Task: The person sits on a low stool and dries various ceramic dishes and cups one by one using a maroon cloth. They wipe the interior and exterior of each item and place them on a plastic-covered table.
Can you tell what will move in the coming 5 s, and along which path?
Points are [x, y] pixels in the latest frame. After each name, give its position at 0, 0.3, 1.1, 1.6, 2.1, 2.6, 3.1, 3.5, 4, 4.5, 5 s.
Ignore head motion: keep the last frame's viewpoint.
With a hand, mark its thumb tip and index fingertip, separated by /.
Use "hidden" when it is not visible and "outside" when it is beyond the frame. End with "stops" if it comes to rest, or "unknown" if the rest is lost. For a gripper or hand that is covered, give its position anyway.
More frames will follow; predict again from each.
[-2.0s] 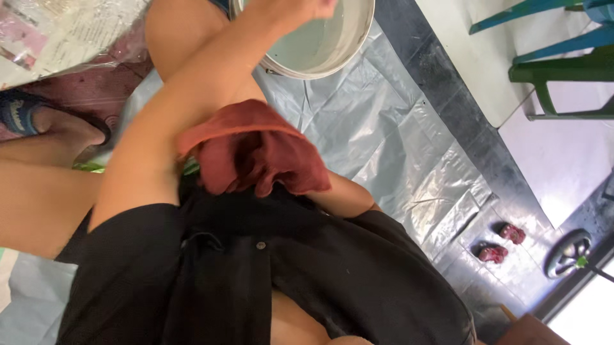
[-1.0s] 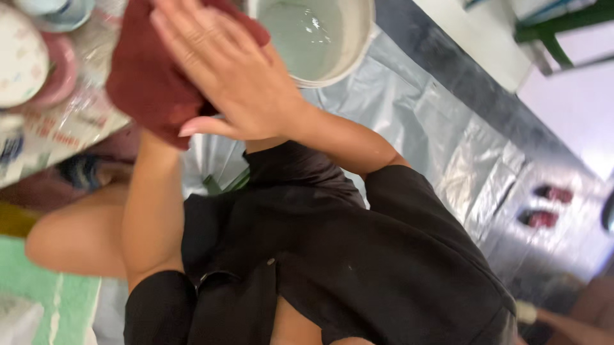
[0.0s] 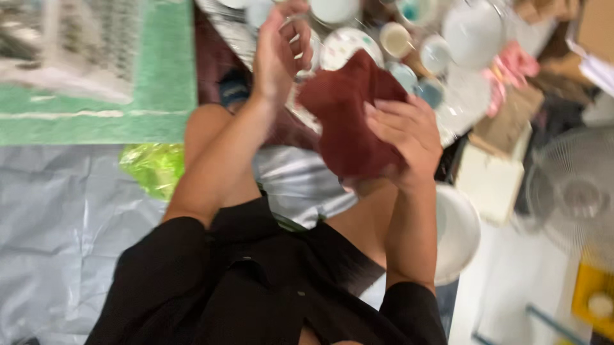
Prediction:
maroon cloth: [350, 115] [333, 142] [336, 112] [351, 113] [354, 109] [355, 107] [343, 106] [354, 103] [360, 115] [332, 124] [340, 111]
blue-and-white patterned footed bowl: hidden hidden hidden [350, 123] [343, 114] [350, 116] [356, 113] [350, 111] [352, 122] [327, 109] [342, 109]
left hand: [296, 34]/[316, 36] [321, 113]/[339, 110] [314, 111]/[320, 85] [336, 138]/[338, 119] [319, 108]/[327, 95] [347, 149]/[347, 113] [313, 99]/[320, 85] [297, 95]/[308, 100] [332, 114]/[340, 91] [310, 83]/[286, 102] [316, 105]/[324, 105]
right hand: [369, 143]/[371, 127] [341, 135]/[353, 129] [364, 131]/[356, 92] [381, 112]/[369, 102] [381, 115]/[366, 98] [389, 109]/[382, 98] [388, 110]/[376, 99] [383, 112]/[376, 96] [382, 106]/[368, 96] [349, 115]/[344, 100] [357, 113]/[354, 92]

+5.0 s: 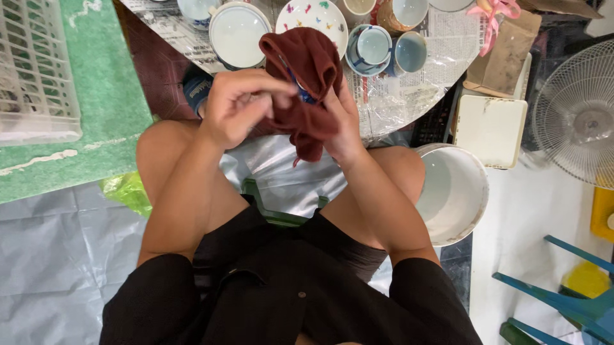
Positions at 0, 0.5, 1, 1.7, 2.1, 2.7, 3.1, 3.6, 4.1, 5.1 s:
maroon cloth: [305, 84] [293, 89] [303, 93] [299, 81] [299, 88] [300, 91] [307, 91] [306, 95] [296, 83] [315, 114]
blue-and-white patterned footed bowl: [307, 81] [284, 80] [302, 106] [299, 88] hidden hidden hidden [306, 105] [277, 68] [309, 82]
left hand: [266, 91]/[278, 86] [268, 86]/[277, 88] [279, 81]/[291, 69] [277, 67]/[288, 75] [285, 79]/[290, 66] [292, 108]/[288, 56] [301, 97]/[298, 59] [297, 77]/[301, 87] [248, 61]/[260, 52] [290, 98]/[284, 67]
right hand: [325, 85]/[317, 57] [308, 110]/[310, 75] [335, 96]/[332, 74] [318, 103]/[328, 76] [286, 122]/[301, 86] [297, 122]/[305, 86] [315, 109]/[317, 81] [324, 91]/[317, 78] [286, 113]/[307, 72] [340, 88]/[326, 78]

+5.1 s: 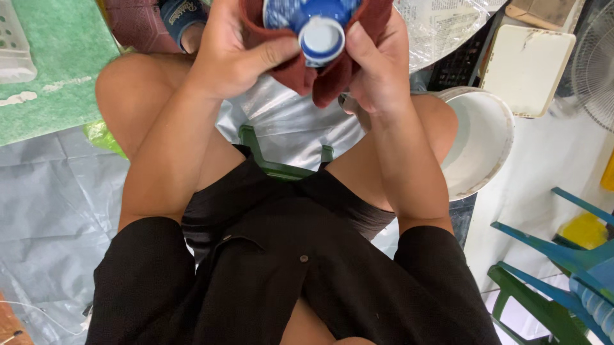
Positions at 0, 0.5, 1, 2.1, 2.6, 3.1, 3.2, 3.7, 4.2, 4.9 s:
maroon cloth: [321, 67] [300, 82] [342, 83] [298, 62] [264, 69] [224, 64] [221, 66] [218, 63] [236, 59] [257, 48]
blue-and-white patterned footed bowl: [315, 21] [306, 34] [326, 37] hidden hidden hidden hidden hidden hidden hidden
left hand: [290, 44]/outside [269, 9]/outside [319, 85]/[302, 4] unknown
right hand: [358, 32]/[338, 15] [357, 32]/[330, 27] [382, 24]/[355, 8] [389, 26]/outside [315, 29]/[275, 15] [270, 28]/[212, 34] [267, 30]/[212, 34] [262, 25]/[204, 32] [284, 12]/[237, 17] [312, 6]/outside

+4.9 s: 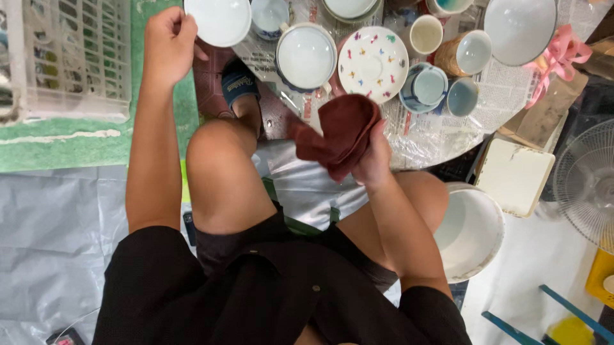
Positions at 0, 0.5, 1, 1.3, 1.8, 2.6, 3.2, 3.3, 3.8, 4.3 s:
maroon cloth: [340, 134] [414, 243] [419, 253] [456, 263] [419, 127] [391, 149] [386, 184] [393, 208] [416, 177] [422, 157]
blue-and-white patterned lid-like dish: [219, 16] [373, 133] [452, 204] [456, 193] hidden hidden hidden hidden hidden [395, 147]
left hand: [192, 16]/[196, 32] [370, 119]/[364, 124] [462, 212]/[461, 205] [481, 184]/[475, 180] [392, 107]/[410, 95] [367, 138]/[389, 125] [368, 134]/[376, 130] [394, 171]/[402, 164] [397, 179]/[389, 166] [404, 185]/[400, 155]
right hand: [389, 119]/[351, 101] [467, 256]/[429, 216] [466, 271]/[438, 231] [504, 286]/[480, 246] [405, 158]/[427, 123] [390, 180]/[390, 178] [399, 213]/[405, 208] [400, 214]/[409, 205] [411, 169]/[420, 162] [423, 174]/[421, 147]

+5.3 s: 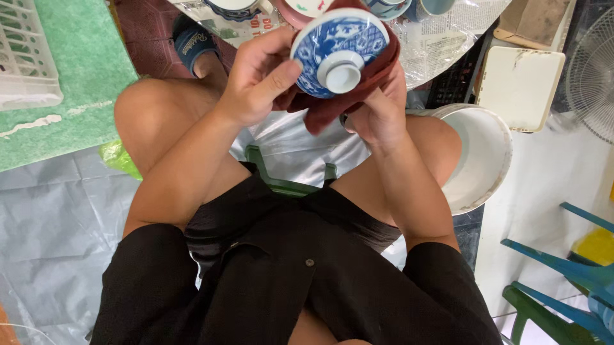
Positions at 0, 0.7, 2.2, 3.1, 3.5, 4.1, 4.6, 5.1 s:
maroon cloth: [350, 94] [360, 84] [308, 70] [321, 87] [335, 100] [334, 79] [339, 87] [342, 83]
blue-and-white patterned lid-like dish: [340, 53] [333, 54] [288, 77] [301, 86] [298, 67] [309, 71] [313, 62] [315, 61]
left hand: [296, 69]/[312, 56] [331, 90]/[336, 19] [257, 50]/[314, 38] [269, 52]/[329, 48] [259, 71]/[313, 27] [281, 84]/[331, 34] [324, 125]/[299, 15] [319, 111]/[314, 22]
right hand: [363, 78]/[360, 37] [377, 67]/[360, 41] [290, 116]/[283, 88] [297, 121]/[303, 74] [311, 105]/[319, 80] [306, 91]/[316, 58] [310, 94]/[323, 71] [317, 96]/[326, 72]

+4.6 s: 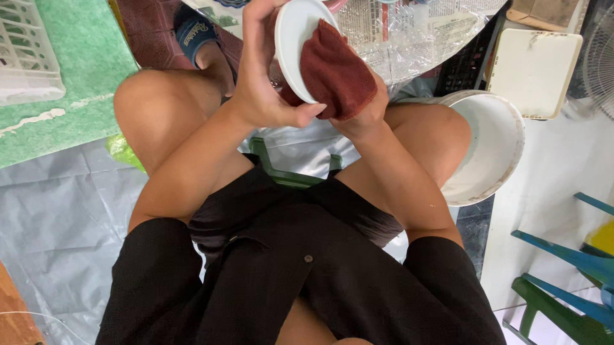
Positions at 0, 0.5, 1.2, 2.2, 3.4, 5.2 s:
maroon cloth: [336, 75] [340, 70] [340, 78] [323, 101] [322, 112] [192, 71]
blue-and-white patterned lid-like dish: [305, 48] [309, 47] [320, 72] [315, 74] [300, 82] outside
left hand: [319, 114]/outside [313, 100]/[307, 4] [339, 121]/[331, 24] [271, 59]/[280, 79] [265, 92]/[281, 71] outside
right hand: [307, 82]/[319, 57] [314, 84]/[323, 58] [303, 102]/[319, 60] [342, 95]/[346, 78] [305, 120]/[301, 101] [184, 106]/[181, 97]

